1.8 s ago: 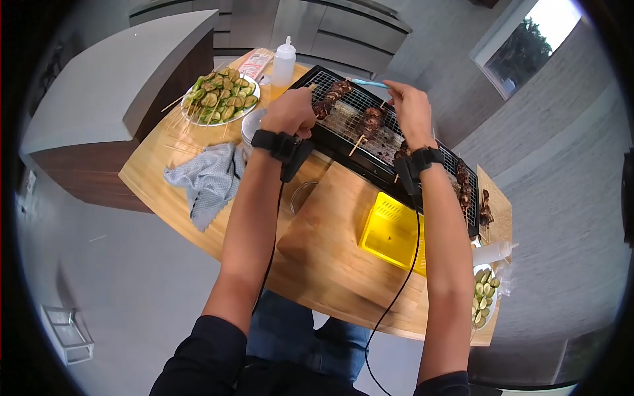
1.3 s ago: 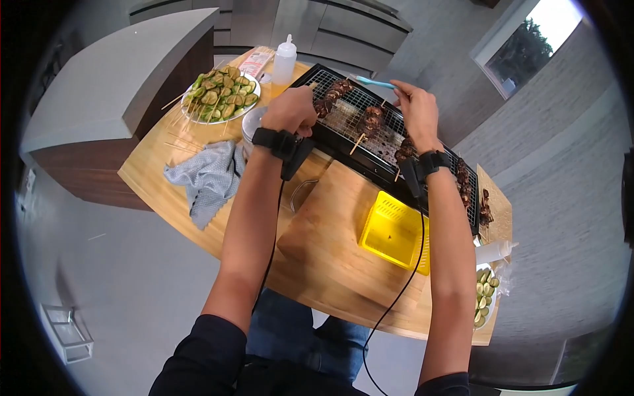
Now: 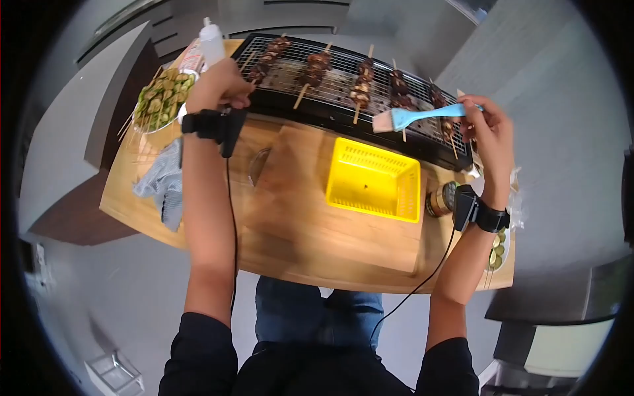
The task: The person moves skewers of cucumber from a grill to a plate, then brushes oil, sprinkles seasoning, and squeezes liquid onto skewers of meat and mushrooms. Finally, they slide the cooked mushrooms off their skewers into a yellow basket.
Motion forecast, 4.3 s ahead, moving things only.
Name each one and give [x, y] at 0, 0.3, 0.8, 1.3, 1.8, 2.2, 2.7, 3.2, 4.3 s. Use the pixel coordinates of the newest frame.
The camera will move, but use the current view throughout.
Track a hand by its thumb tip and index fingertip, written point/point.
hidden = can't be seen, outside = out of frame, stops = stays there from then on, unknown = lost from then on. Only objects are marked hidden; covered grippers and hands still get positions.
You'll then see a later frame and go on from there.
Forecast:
light blue basting brush: [426, 114] [413, 142] [383, 173] stops
clear seasoning shaker jar with metal lid: [206, 122] [206, 122] [206, 122] [206, 122] [206, 122] [214, 122] [345, 36] [448, 71] [483, 94]
left hand: [251, 89]/[242, 95] [251, 74]/[237, 81] [358, 81]/[354, 85] [355, 66]/[348, 71] [261, 49]/[251, 45] [213, 139]/[207, 92] [419, 54]/outside [400, 75]/[404, 25] [372, 101]/[367, 93]
right hand: [469, 101]/[460, 99] [457, 127]/[446, 127] [457, 152]/[449, 147] [503, 173]/[506, 164] [508, 176]/[524, 165] [454, 150]/[458, 128] [446, 67]/[419, 43] [508, 85]/[474, 68] [512, 98]/[499, 96]

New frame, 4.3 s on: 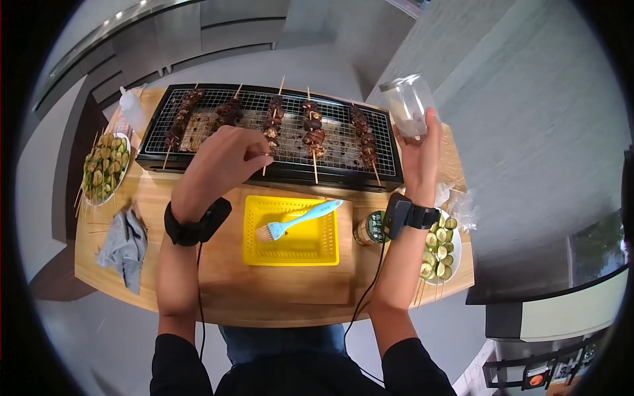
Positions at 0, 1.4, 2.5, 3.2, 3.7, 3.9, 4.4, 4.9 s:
light blue basting brush: [299, 219] [299, 219] [299, 210] [294, 196] [298, 195] [299, 194] [302, 195] [306, 200]
clear seasoning shaker jar with metal lid: [408, 106] [158, 89] [149, 125] [196, 96] [193, 109] [189, 114] [189, 123] [225, 107]
left hand: [265, 161]/[261, 152] [156, 115]/[141, 77] [140, 155]/[143, 102] [193, 126]/[191, 74] [181, 139]/[190, 85] [177, 145]/[187, 90] [175, 152]/[188, 95] [210, 141]/[207, 81]
right hand: [436, 112]/[424, 108] [328, 196]/[327, 180] [327, 197]/[328, 178] [310, 186]/[305, 176] [314, 189]/[305, 171] [314, 187]/[309, 172] [318, 185]/[318, 176] [326, 193]/[322, 191]

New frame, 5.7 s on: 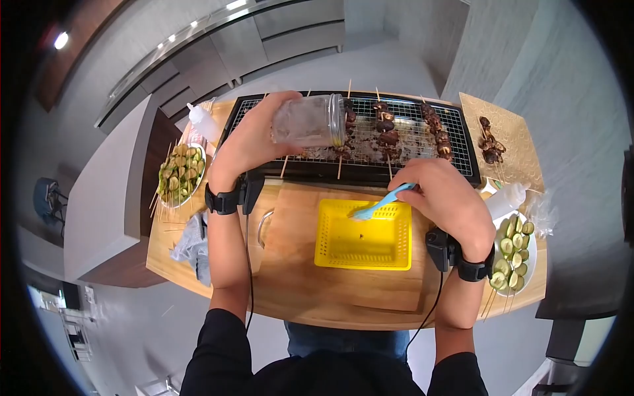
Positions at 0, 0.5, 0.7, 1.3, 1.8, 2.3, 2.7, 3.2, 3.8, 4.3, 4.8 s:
light blue basting brush: [381, 203] [380, 210] [377, 211] [377, 221] [398, 237] hidden hidden hidden hidden hidden hidden
clear seasoning shaker jar with metal lid: [310, 122] [316, 140] [319, 132] [344, 113] [363, 108] [379, 128] [408, 103] [428, 105] [440, 143] [429, 114] [425, 99]
left hand: [298, 149]/[297, 97] [301, 166]/[309, 113] [306, 159]/[310, 108] [338, 142]/[330, 92] [356, 136]/[351, 86] [369, 160]/[367, 107] [405, 130]/[396, 78] [427, 130]/[418, 84] [431, 171]/[434, 119] [426, 140]/[418, 92] [426, 125]/[412, 79]
right hand: [405, 193]/[401, 188] [396, 202]/[392, 199] [392, 204]/[387, 198] [386, 213]/[375, 203] [394, 223]/[384, 205] [390, 232]/[389, 224] [395, 222]/[398, 220] [390, 218]/[393, 213] [394, 219]/[397, 212] [398, 217]/[400, 214] [399, 217]/[402, 213]

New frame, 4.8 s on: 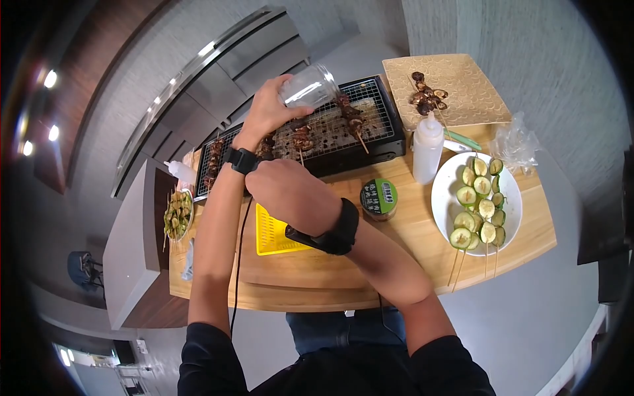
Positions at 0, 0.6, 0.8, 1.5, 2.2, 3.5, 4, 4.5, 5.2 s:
light blue basting brush: hidden hidden hidden hidden [290, 198] [302, 193] [297, 202] [303, 208] [303, 208]
clear seasoning shaker jar with metal lid: [308, 89] [313, 103] [315, 112] [293, 95] [176, 203] [203, 225] stops
left hand: [309, 112]/[289, 79] [310, 124]/[294, 86] [310, 136]/[302, 94] [295, 119]/[278, 88] [188, 215]/[178, 202] [201, 246]/[188, 239] [210, 223]/[170, 216] [190, 221]/[166, 210] [252, 159]/[253, 155]
right hand: [257, 197]/[260, 194] [258, 195]/[261, 192] [258, 196]/[260, 194] [259, 197]/[259, 193] [282, 184]/[276, 181] [306, 167]/[304, 167] [305, 177]/[306, 171] [304, 168]/[308, 163] [454, 101]/[462, 105]

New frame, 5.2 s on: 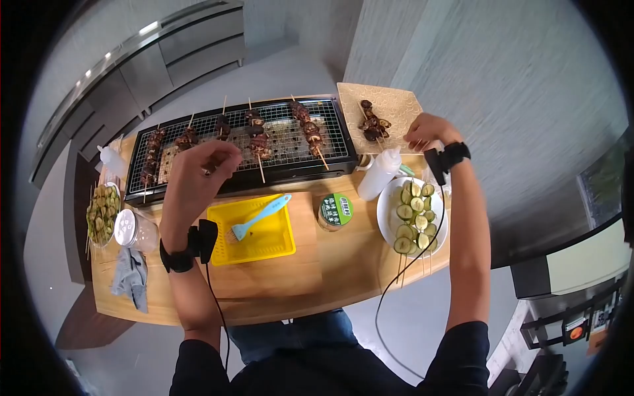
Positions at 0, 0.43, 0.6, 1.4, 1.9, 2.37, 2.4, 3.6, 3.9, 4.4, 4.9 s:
skewer with a few grilled mushrooms: [378, 125] [378, 125] [378, 125] [400, 97] [420, 124] [424, 109] [423, 110] [422, 130] [417, 129] [412, 115] [400, 107]
left hand: [234, 161]/[233, 157] [237, 157]/[236, 154] [237, 158]/[236, 155] [250, 161]/[249, 156] [249, 162]/[247, 156] [256, 181]/[256, 170] [255, 182]/[256, 171] [264, 188]/[266, 173] stops
right hand: [405, 134]/[409, 139] [399, 161]/[396, 158] [403, 157]/[398, 156] [406, 133]/[406, 135] [434, 138]/[435, 138] [445, 112]/[444, 109] [445, 112]/[444, 109] [462, 135]/[460, 132] [460, 135]/[459, 133] [453, 98]/[451, 100] [429, 72]/[429, 73]

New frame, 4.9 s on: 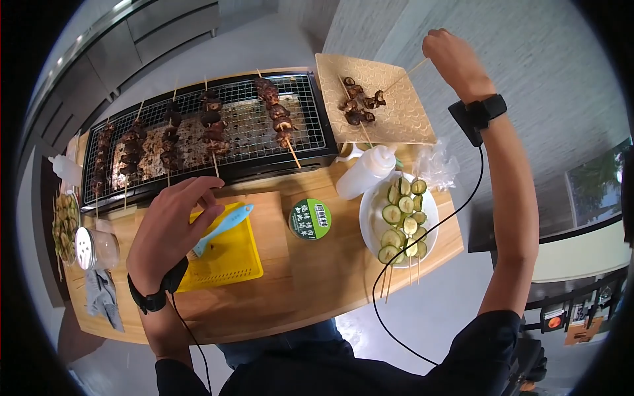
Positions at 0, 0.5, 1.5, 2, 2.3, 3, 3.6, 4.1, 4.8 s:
skewer with a few grilled mushrooms: [391, 86] [400, 103] [413, 71] [415, 80] [406, 99] [403, 116] [413, 48] [238, 100] [211, 129]
loose grilled mushroom piece: [361, 102] [367, 101] [404, 21] [397, 31] [370, 64] [352, 78] [316, 45] [261, 5] [268, 37]
left hand: [214, 208]/[218, 184] [210, 213]/[215, 186] [208, 213]/[212, 186] [215, 210]/[217, 185] [219, 212]/[219, 189] [207, 212]/[204, 196] [224, 189]/[227, 184] [230, 183]/[243, 186] [193, 198]/[206, 194]
right hand: [436, 50]/[435, 51] [462, 98]/[461, 98] [421, 119]/[416, 117] [430, 125]/[425, 123] [437, 134]/[434, 131] [420, 130]/[421, 130] [418, 110]/[407, 100] [243, 196]/[233, 193] [204, 198]/[195, 192]

